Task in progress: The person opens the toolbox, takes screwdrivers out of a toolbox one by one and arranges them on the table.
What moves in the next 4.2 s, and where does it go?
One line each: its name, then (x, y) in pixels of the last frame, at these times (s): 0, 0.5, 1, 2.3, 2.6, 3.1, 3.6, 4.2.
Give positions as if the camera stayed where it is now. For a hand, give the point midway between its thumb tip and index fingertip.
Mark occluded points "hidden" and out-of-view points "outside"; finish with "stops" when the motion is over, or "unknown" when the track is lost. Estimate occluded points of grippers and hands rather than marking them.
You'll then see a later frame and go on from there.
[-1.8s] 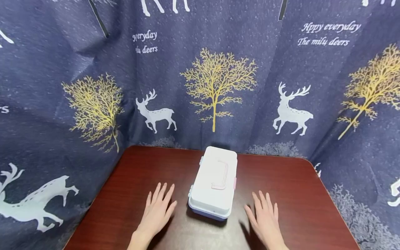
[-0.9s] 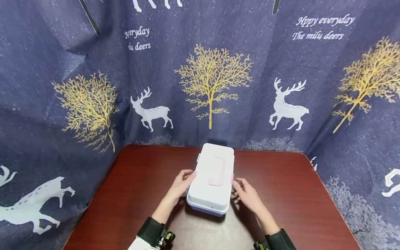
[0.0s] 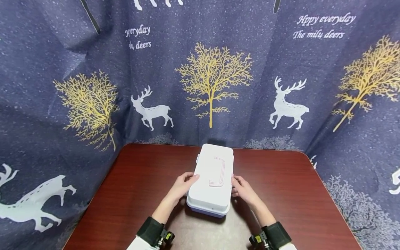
left hand: (196, 175) (193, 182) (193, 182) (218, 204) (219, 204) (220, 204) (217, 199) (218, 199)
right hand: (231, 180) (230, 186) (229, 188) (230, 188) (231, 187) (235, 183) (236, 184) (236, 188)

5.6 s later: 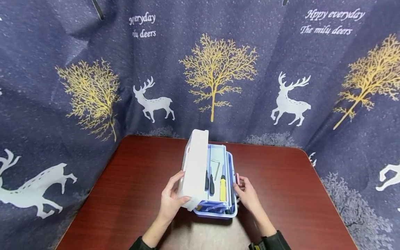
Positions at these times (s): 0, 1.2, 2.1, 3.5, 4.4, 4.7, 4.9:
white and blue plastic toolbox: (211, 177) (203, 178) (199, 179) (196, 181) (209, 181) (215, 181) (216, 181)
left hand: (185, 187) (154, 177) (147, 180) (155, 194) (169, 191) (175, 194) (174, 195)
right hand: (236, 182) (236, 182) (235, 182) (237, 182) (250, 183) (256, 183) (256, 183)

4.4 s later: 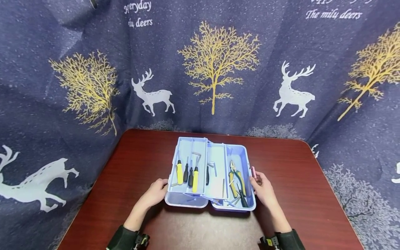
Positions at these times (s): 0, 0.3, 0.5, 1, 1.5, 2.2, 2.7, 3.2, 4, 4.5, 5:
yellow-handled screwdriver: (179, 170) (179, 170) (179, 170) (179, 170) (179, 170) (187, 177) (189, 177) (192, 172) (229, 161) (270, 171) (273, 185)
left hand: (170, 186) (176, 188) (176, 189) (175, 171) (178, 175) (178, 176) stops
right hand: (252, 176) (258, 176) (258, 176) (257, 171) (196, 167) (183, 174) (181, 176) (182, 170) (226, 161) (271, 171) (274, 186)

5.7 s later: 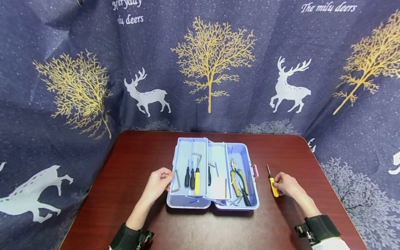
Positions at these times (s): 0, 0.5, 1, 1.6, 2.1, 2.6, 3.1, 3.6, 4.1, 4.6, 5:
yellow-handled screwdriver: (273, 183) (271, 183) (267, 183) (258, 184) (271, 183) stops
right hand: (275, 185) (275, 183) (274, 181) (263, 186) (273, 186) (273, 184) (274, 179) (248, 163) (194, 163) (183, 175) (179, 182)

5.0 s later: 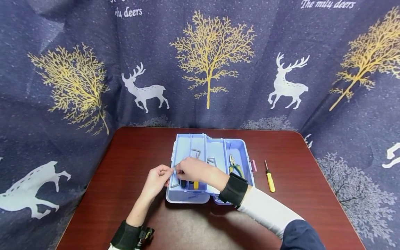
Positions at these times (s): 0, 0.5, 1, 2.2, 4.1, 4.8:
black-handled screwdriver: (184, 177) (184, 173) (206, 169) (275, 175) stops
right hand: (179, 177) (177, 175) (199, 165) (277, 174) unknown

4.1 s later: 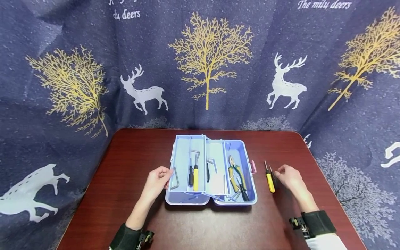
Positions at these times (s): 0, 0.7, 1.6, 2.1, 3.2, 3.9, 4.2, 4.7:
yellow-handled screwdriver: (196, 176) (196, 176) (197, 176) (197, 176) (203, 175) (232, 173) (248, 171) (277, 173)

